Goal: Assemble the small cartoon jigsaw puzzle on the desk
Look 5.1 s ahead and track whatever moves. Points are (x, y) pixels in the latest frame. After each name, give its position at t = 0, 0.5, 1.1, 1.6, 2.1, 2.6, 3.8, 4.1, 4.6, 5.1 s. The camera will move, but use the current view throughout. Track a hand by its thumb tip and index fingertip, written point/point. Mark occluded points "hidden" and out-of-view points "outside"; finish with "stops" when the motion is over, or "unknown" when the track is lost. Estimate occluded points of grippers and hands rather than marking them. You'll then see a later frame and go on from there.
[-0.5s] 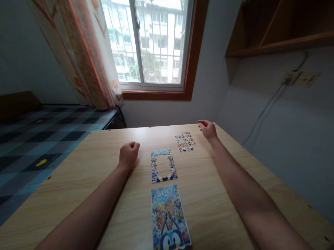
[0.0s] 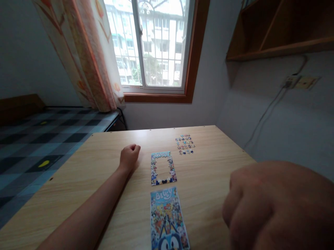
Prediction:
small light-blue patterned puzzle piece: (178, 144) (178, 144) (174, 145) (172, 145) (171, 147) (173, 149) (157, 158) (157, 159) stops
left hand: (138, 147)/(137, 154) (139, 148)/(137, 155) (140, 149)/(136, 155) (140, 149)/(137, 155) (141, 149)/(138, 156) (143, 149)/(140, 156) (153, 156)/(151, 150) (153, 156)/(151, 151) (153, 156)/(152, 152) (151, 152)/(153, 149)

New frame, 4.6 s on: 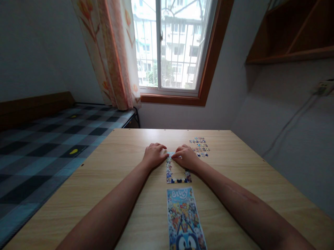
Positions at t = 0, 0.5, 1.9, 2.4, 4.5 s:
left hand: (168, 154)/(166, 150) (167, 150)/(167, 147) (164, 154)/(171, 157) (157, 149)/(165, 146) (156, 148)/(162, 145)
right hand: (173, 159)/(171, 159) (190, 140)/(184, 140) (204, 139)/(202, 139) (206, 135)/(204, 133) (194, 135)/(198, 135)

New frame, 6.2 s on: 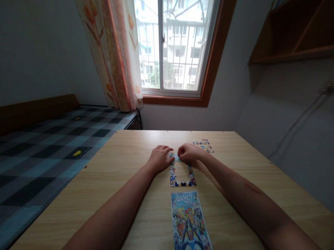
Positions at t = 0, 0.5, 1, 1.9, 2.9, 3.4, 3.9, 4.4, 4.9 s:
small colorful cartoon puzzle piece: hidden hidden hidden (206, 156) (207, 158) (209, 160) (208, 161) (208, 162) (187, 152)
left hand: (173, 158)/(173, 151) (173, 158)/(174, 151) (174, 159)/(179, 158) (174, 155)/(177, 151) (173, 154)/(176, 148) stops
right hand: (182, 159)/(178, 158) (181, 159)/(179, 159) (195, 140)/(194, 139) (208, 156)/(208, 154) (206, 157)/(206, 153) (211, 158)/(212, 157) (211, 165)/(211, 159) (210, 163)/(210, 159) (187, 154)/(185, 152)

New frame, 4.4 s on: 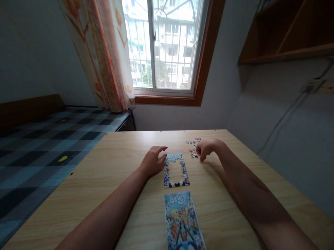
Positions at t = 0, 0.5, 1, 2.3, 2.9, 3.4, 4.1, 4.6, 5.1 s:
small colorful cartoon puzzle piece: (201, 161) (180, 152) (177, 152) (169, 152) (171, 153) (183, 156) (179, 159) stops
left hand: (165, 154)/(168, 149) (165, 154)/(168, 149) (167, 153)/(168, 152) (167, 153)/(168, 153) (169, 153)/(169, 154) (169, 158)/(172, 157) (170, 161)/(174, 163) stops
right hand: (203, 162)/(203, 158) (180, 154)/(179, 153) (177, 153)/(172, 148) (174, 153)/(172, 151) (174, 154)/(172, 154) (183, 156)/(182, 157) (181, 160)/(178, 160) stops

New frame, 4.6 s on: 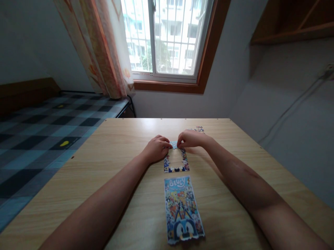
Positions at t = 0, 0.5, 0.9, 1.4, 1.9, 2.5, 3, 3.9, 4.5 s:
left hand: (167, 148)/(173, 149) (167, 148)/(174, 149) (166, 145)/(172, 143) (164, 144)/(170, 144) (166, 142)/(164, 136) (153, 137)/(153, 134) (150, 136)/(144, 131) (123, 134)/(113, 131) (120, 135)/(112, 135)
right hand: (181, 147)/(177, 148) (181, 146)/(177, 147) (180, 141)/(178, 141) (179, 144)/(180, 144) (200, 118)/(199, 121) (214, 129)/(221, 122) (215, 133)/(218, 129) (229, 135)/(233, 132) (228, 135)/(231, 132)

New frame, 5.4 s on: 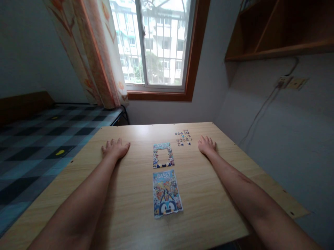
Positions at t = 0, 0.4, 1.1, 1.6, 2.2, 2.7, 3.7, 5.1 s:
small dark-blue puzzle piece: (189, 144) (189, 144) (188, 144) (189, 147) (166, 161) (165, 161) (164, 159) (168, 162)
left hand: (129, 142)/(119, 139) (146, 152)/(140, 145) (143, 153)/(143, 149) (144, 153)/(146, 146) (163, 164)/(164, 158) (163, 163)/(164, 161) (163, 162)/(163, 159) (164, 174)/(169, 169)
right hand: (200, 140)/(202, 136) (198, 141)/(195, 136) (189, 145)/(189, 144) (191, 147)/(190, 147) (166, 162)/(165, 159) (166, 161)/(165, 159) (166, 162)/(164, 159) (172, 161)/(169, 163)

